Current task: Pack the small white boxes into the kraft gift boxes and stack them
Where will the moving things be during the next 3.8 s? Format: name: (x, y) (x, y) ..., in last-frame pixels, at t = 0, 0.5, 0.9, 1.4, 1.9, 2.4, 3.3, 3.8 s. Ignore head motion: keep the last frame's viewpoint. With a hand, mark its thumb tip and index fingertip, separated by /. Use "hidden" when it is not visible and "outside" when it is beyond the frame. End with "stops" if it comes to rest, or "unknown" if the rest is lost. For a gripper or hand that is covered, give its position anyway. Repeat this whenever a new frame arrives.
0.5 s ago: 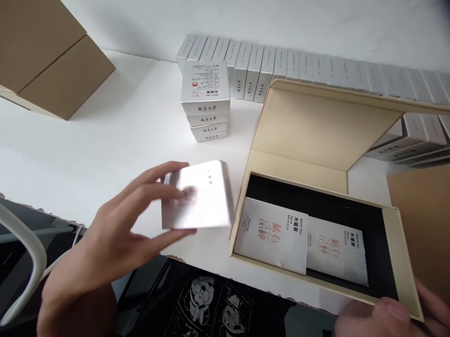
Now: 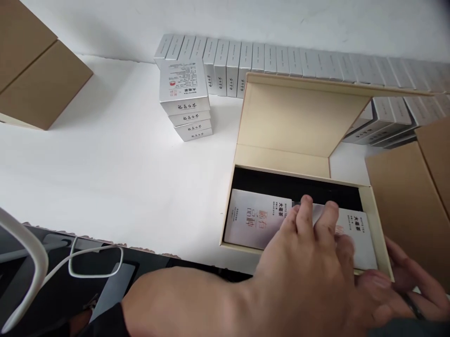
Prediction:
kraft gift box with hinged lid: (299, 209) (299, 205) (299, 205) (299, 205) (299, 205) (299, 205) (297, 213) (296, 217)
small white tea box: (257, 220) (270, 223) (268, 219) (267, 219) (268, 219) (267, 219) (259, 235) hidden
small white tea box: (345, 234) (334, 235) (328, 230) (328, 231) (328, 231) (332, 232) (364, 268) hidden
left hand: (354, 263)/(344, 230) (273, 247)/(294, 188) (270, 245)/(292, 198) (259, 232)/(281, 216) (266, 235)/(287, 197) (270, 245)/(285, 194) (171, 266)/(191, 263) (226, 243)/(209, 197)

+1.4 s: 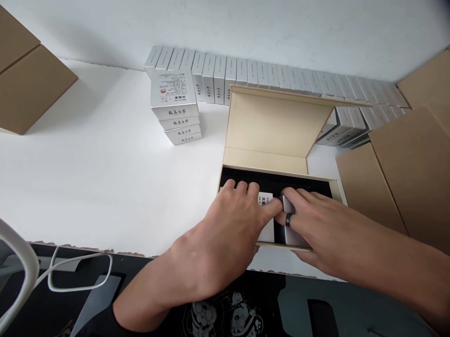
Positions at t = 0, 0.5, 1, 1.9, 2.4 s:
kraft gift box with hinged lid: (280, 198) (280, 198) (280, 198) (278, 206) (278, 210)
small white tea box: (255, 215) (255, 216) (254, 215) (241, 220) hidden
small white tea box: (306, 221) (306, 221) (307, 221) (317, 233) hidden
left hand: (247, 227)/(266, 211) (253, 230)/(271, 194) (257, 240)/(269, 191) (164, 253)/(182, 248) (216, 239)/(198, 195)
right hand: (301, 238)/(294, 231) (289, 241)/(281, 223) (288, 246)/(273, 219) unknown

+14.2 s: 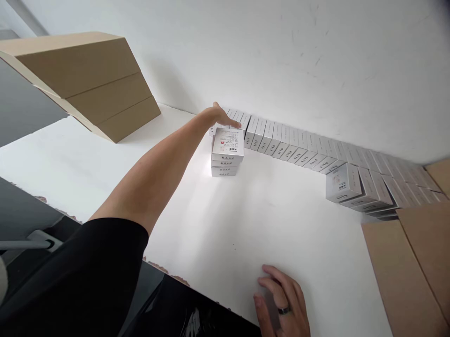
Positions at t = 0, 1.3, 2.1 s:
bunch of small white tea boxes: (231, 119) (184, 149) (192, 173)
left hand: (241, 129)/(217, 105) (195, 162)/(168, 141) (179, 169)/(165, 163)

